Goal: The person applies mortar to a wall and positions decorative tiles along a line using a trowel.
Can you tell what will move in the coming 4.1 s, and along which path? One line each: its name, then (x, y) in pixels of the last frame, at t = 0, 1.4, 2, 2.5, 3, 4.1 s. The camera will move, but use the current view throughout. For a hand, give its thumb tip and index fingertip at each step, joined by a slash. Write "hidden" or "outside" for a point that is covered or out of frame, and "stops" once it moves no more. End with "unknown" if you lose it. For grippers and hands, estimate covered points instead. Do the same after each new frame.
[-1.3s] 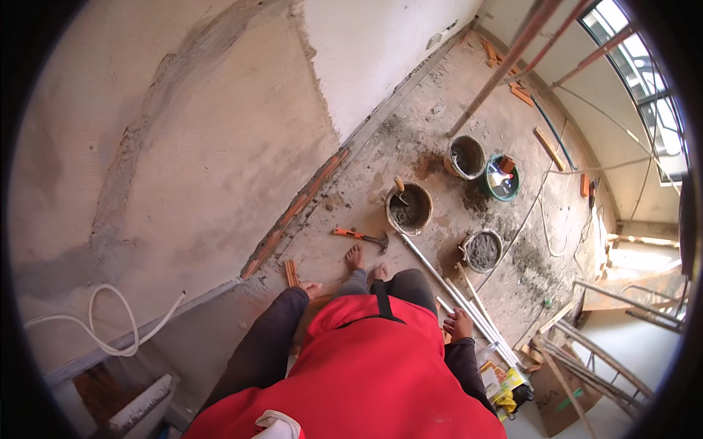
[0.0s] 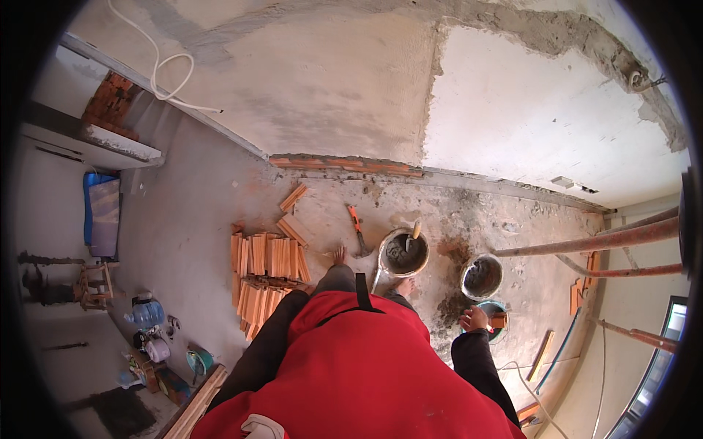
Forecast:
right hand: (473, 306)/(471, 305) (452, 307)/(451, 306) (442, 310)/(440, 309) (440, 310)/(438, 309) (433, 316)/(430, 316) (447, 334)/(443, 332)

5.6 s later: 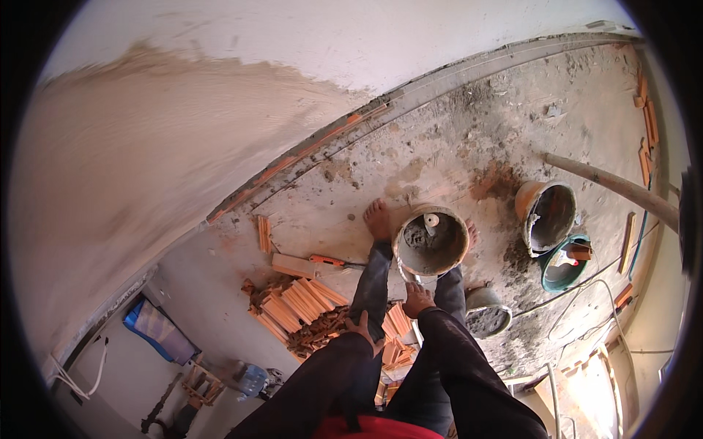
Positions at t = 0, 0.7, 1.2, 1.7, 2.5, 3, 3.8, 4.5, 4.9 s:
orange mortar bucket with white rope handle: (431, 241) (431, 240) (461, 216) (525, 145) (527, 140) (529, 140) (489, 151) (498, 165) (496, 166)
metal trowel with wooden handle: (431, 225) (432, 225) (481, 184) (554, 132) (556, 131) (552, 149) (533, 159) (516, 185) (523, 176)
left hand: (383, 342)/(363, 311) (382, 340)/(363, 310) (372, 329)/(355, 298) (372, 314)/(355, 284) (468, 223)/(453, 205) (526, 178)/(495, 147) (476, 118)/(469, 119) (499, 140)/(492, 137) (498, 141)/(493, 137)
right hand: (405, 302)/(410, 284) (407, 293)/(414, 290) (472, 235)/(479, 240) (529, 158)/(535, 168) (570, 126)/(569, 116) (564, 152)/(566, 154) (531, 182)/(537, 182) (511, 208)/(512, 208) (516, 201)/(518, 200)

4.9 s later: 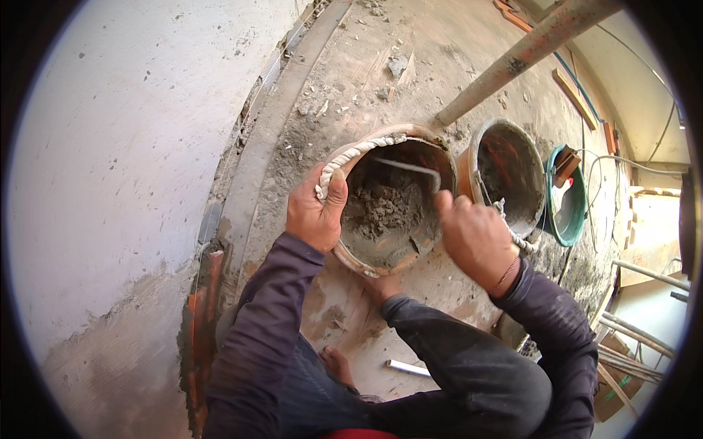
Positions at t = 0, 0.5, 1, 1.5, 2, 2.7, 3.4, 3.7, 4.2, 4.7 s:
orange mortar bucket with white rope handle: (388, 200) (385, 199) (378, 194) (390, 175) (398, 176) (399, 178) (393, 201) stops
metal trowel with wooden handle: (433, 175) (420, 179) (406, 237) (450, 219) (435, 239) (440, 224) (408, 244) (436, 211) (452, 203) (406, 240)
left hand: (342, 175)/(340, 173) (333, 172)/(335, 163) (316, 174)/(323, 181) (360, 168)/(359, 163) (383, 166)/(379, 165) (386, 166)/(380, 168) (342, 173)/(353, 169) (334, 169)/(342, 162) (337, 171)/(346, 172) (340, 178)/(348, 177)
right hand: (454, 217)/(455, 213) (443, 218)/(447, 216) (428, 262)/(440, 270) (463, 231)/(471, 230) (451, 236)/(460, 252) (461, 230)/(469, 239) (422, 258)/(438, 270) (441, 244)/(454, 242) (465, 227)/(477, 232) (420, 256)/(434, 259)

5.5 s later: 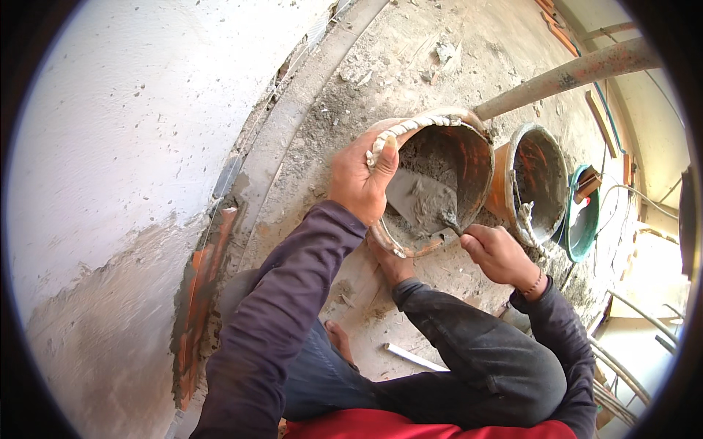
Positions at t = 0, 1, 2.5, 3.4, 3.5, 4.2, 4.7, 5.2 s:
orange mortar bucket with white rope handle: (428, 182) (417, 180) (432, 142) (418, 116) stops
metal trowel with wooden handle: (445, 217) (462, 202) (489, 175) (407, 173) (430, 164) (386, 180) (263, 148) (307, 134)
left hand: (397, 145)/(394, 151) (392, 145)/(391, 142) (371, 105)/(384, 106) (328, 304)/(322, 289) (331, 307)/(326, 291) (313, 339)/(311, 328) (345, 352)/(349, 346) (348, 341)/(348, 345)
right hand: (467, 238)/(473, 243) (468, 236)/(478, 233) (517, 195)/(513, 213) (458, 202)/(449, 203) (478, 195)/(466, 195) (431, 194)/(434, 195) (307, 145)/(304, 138) (338, 145)/(345, 134)

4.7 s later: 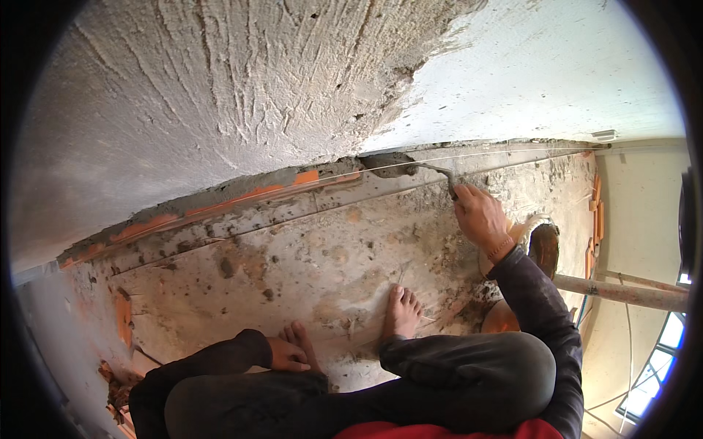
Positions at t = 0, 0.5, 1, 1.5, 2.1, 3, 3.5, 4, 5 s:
metal trowel with wooden handle: (428, 168) (457, 192) (422, 216) (434, 203) (438, 203) (422, 218) (423, 221) (444, 205) (454, 203)
left hand: (305, 370)/(301, 365) (312, 361)/(298, 363) (314, 355)/(298, 364) (313, 351)/(299, 361) stops
right hand: (460, 202)/(462, 195) (470, 220)/(477, 218) (436, 223)/(444, 233) (446, 215)/(456, 220) (449, 216)/(458, 219) (439, 223)/(452, 236) (442, 222)/(450, 244) (457, 212)/(464, 235) (463, 213)/(468, 222)

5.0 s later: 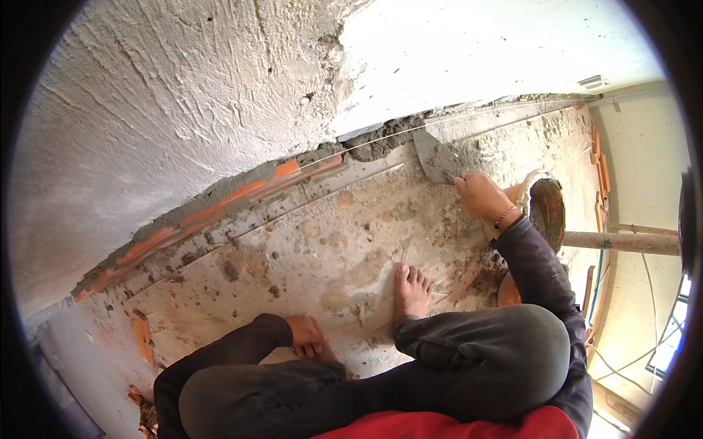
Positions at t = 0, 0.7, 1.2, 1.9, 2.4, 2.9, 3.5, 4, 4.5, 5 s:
metal trowel with wooden handle: (447, 172) (395, 193) (397, 186) (391, 180) (394, 178) (409, 178) (416, 166) (378, 187) (385, 182) (395, 185)
right hand: (458, 180)/(465, 189) (410, 199)/(422, 224) (412, 198)/(425, 208) (406, 196)/(415, 202) (411, 198)/(417, 201) (423, 198)/(430, 207) (425, 186)/(432, 194) (390, 198)/(393, 222) (396, 204)/(401, 211) (409, 198)/(415, 205)

